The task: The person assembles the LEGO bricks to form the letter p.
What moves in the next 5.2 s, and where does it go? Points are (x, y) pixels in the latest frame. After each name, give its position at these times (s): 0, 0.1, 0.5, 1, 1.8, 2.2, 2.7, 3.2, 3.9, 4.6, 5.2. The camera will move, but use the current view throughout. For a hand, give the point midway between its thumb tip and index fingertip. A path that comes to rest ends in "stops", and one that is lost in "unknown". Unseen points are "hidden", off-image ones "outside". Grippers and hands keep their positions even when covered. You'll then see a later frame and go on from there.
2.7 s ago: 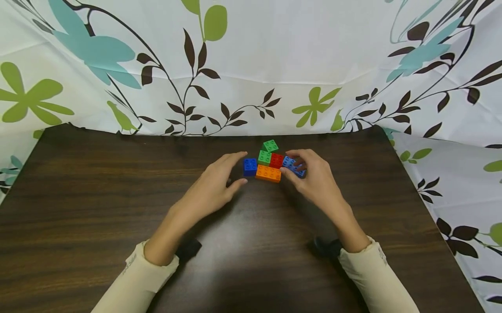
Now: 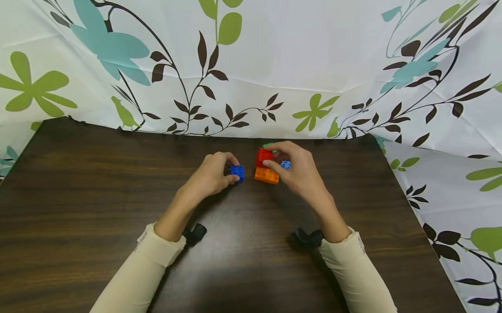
red square brick: (265, 157) (262, 158) (251, 161) (240, 164) stops
right hand: (264, 156) (261, 156) (249, 159) (238, 163) (234, 167) (233, 165) (233, 165) (240, 164) (267, 170) (268, 177) (270, 178)

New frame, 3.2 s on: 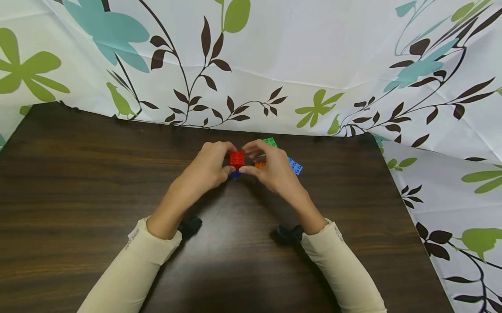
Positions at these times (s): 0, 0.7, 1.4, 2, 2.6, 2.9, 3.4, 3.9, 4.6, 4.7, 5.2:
long orange brick: (260, 165) (260, 165) (265, 173) (266, 173) (269, 172) (266, 169) (257, 158) (248, 149) (236, 140) (234, 138) (222, 138)
right hand: (239, 159) (267, 166) (267, 173) (270, 174) (274, 170) (274, 167) (273, 162) (269, 157) (262, 152) (259, 152) (252, 152)

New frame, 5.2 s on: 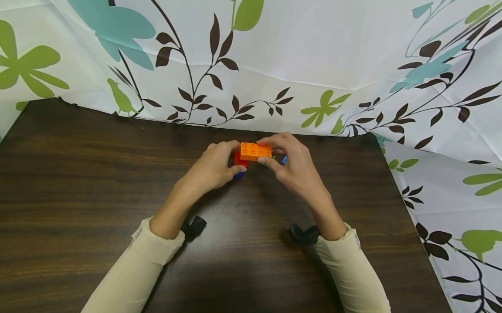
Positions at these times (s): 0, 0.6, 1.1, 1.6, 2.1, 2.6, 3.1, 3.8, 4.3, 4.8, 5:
red square brick: (240, 161) (237, 163) hidden hidden hidden hidden hidden hidden hidden (238, 171) (238, 171)
right hand: (257, 153) (251, 156) (247, 157) (247, 157) (247, 157) (248, 157) (248, 159) (250, 160) (270, 155) (277, 157) (276, 157)

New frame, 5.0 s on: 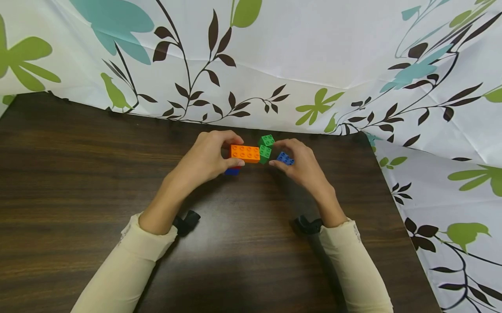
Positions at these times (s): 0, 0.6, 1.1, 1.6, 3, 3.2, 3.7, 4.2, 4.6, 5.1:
green square brick: (265, 154) (265, 154) (263, 153) (263, 151) (268, 137) (266, 136) (260, 135) (254, 136) (246, 139) (241, 143)
right hand: (271, 154) (265, 155) (265, 154) (266, 153) (276, 137) (274, 135) (268, 134) (261, 134) (253, 137) (247, 142)

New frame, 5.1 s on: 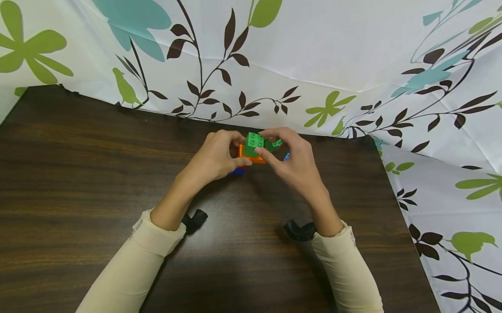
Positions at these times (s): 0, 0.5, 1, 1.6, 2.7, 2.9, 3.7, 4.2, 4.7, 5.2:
right hand: (257, 142) (254, 143) (252, 145) (251, 146) (251, 145) (253, 145) (266, 146) (274, 143) stops

